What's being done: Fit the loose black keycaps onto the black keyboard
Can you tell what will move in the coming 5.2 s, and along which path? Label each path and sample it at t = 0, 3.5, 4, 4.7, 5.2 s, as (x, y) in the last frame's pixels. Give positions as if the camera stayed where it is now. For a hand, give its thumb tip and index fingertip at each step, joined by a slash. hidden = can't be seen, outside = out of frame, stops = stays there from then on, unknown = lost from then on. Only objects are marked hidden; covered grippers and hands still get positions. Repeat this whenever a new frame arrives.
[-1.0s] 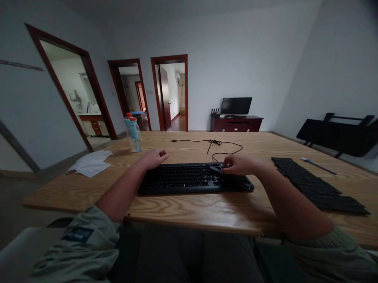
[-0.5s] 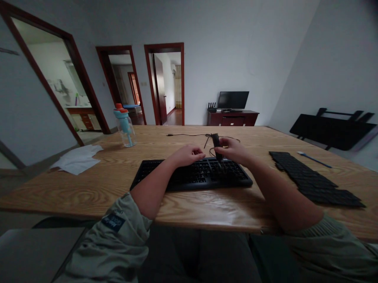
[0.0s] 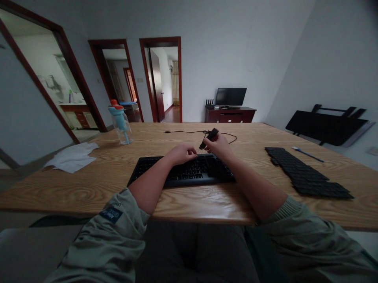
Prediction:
black handheld keycap tool: (210, 138) (190, 138) (211, 127) (198, 151) (279, 147)
left hand: (196, 156)/(196, 156) (190, 161)/(192, 158) (173, 149)/(174, 149) (165, 150)/(166, 150) (167, 150)/(167, 149)
right hand: (203, 141)/(208, 139) (188, 142)/(187, 148) (201, 133)/(204, 138) (203, 156)/(200, 154) (275, 155)/(274, 153)

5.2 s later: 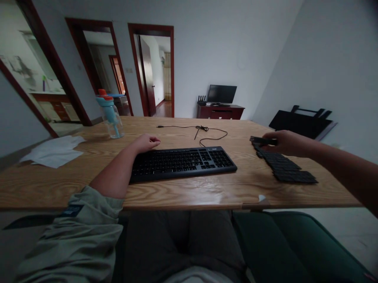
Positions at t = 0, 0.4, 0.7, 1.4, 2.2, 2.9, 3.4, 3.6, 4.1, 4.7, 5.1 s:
black handheld keycap tool: (264, 141) (258, 153) (255, 153) (259, 151) (260, 155) (261, 155) (260, 153) (260, 152) (246, 105) (199, 132) (201, 132)
left hand: (160, 144)/(160, 143) (160, 144)/(160, 144) (160, 144)/(160, 144) (161, 144)/(160, 144) (161, 144)/(161, 145) (161, 144)/(161, 145) (161, 145)/(161, 145) (162, 145)/(161, 145) (162, 146)/(163, 146) (184, 152)/(186, 152) (188, 149)/(186, 150)
right hand: (261, 149)/(260, 147) (258, 161)/(259, 159) (255, 160)/(260, 162) (258, 158)/(261, 159) (262, 162)/(264, 163) (264, 162)/(266, 162) (262, 159)/(265, 161) (262, 158)/(265, 160) (235, 115)/(232, 119) (187, 135)/(192, 141) (189, 135)/(192, 140)

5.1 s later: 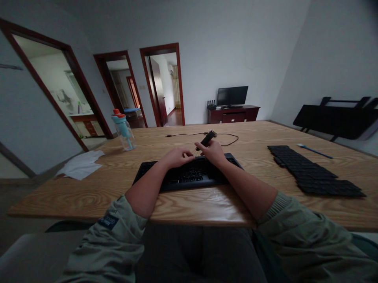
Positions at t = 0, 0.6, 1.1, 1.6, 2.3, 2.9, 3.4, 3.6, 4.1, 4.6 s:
black handheld keycap tool: (207, 139) (205, 140) (205, 140) (202, 142) (200, 138) (194, 138) (194, 138) (195, 137) (216, 134) (217, 132)
left hand: (194, 158)/(193, 159) (191, 160)/(194, 161) (191, 160)/(194, 160) (189, 159)/(190, 159) (186, 163)/(191, 163) (186, 163)/(189, 162) (185, 164)/(189, 162) (186, 163)/(190, 163) (198, 161)/(198, 153) (199, 156)/(199, 155)
right hand: (195, 143)/(198, 148) (195, 146)/(198, 151) (194, 147)/(198, 152) (194, 149)/(197, 153) (192, 144)/(193, 146) (187, 141)/(187, 151) unknown

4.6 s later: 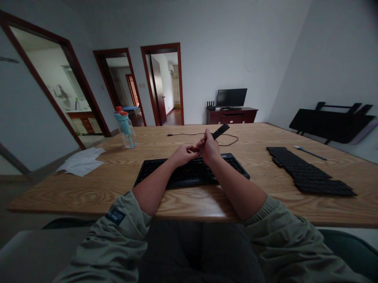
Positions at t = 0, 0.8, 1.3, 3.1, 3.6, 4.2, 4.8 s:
black handheld keycap tool: (220, 132) (216, 128) (199, 149) (274, 160) (275, 159) (279, 150) (275, 153)
left hand: (201, 155)/(201, 154) (197, 149)/(195, 149) (194, 154)/(195, 155) (172, 138)/(174, 138) (172, 138)/(174, 139) stops
right hand: (207, 127)/(206, 138) (202, 129)/(203, 130) (198, 156)/(194, 157) (279, 168)/(279, 167) (282, 165)/(284, 167) (280, 157)/(283, 159) (283, 166)/(275, 162)

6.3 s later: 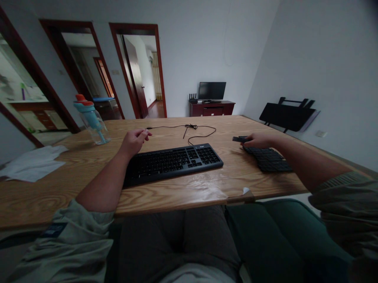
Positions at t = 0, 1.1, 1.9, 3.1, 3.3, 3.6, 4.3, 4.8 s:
right hand: (242, 146)/(242, 146) (245, 145)/(248, 148) (247, 146)/(250, 148) (248, 146)/(250, 148) (248, 146)/(251, 148) (248, 146)/(250, 148) (248, 147)/(250, 149) (250, 150)/(253, 152)

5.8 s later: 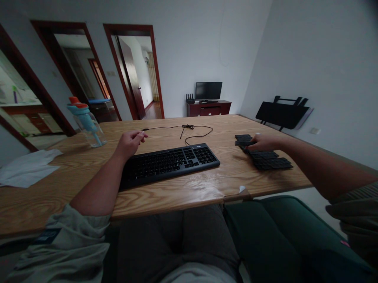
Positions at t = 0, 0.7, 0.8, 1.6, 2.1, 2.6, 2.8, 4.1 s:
black handheld keycap tool: (245, 143) (244, 144) (244, 144) (246, 144) (246, 144) (242, 122) (241, 114) (181, 138)
left hand: (144, 134)/(147, 138) (144, 134)/(147, 138) (144, 134)/(147, 138) (144, 134)/(147, 138) (144, 134)/(147, 138) (144, 134)/(148, 138) (145, 134)/(149, 138) (131, 146)/(135, 149)

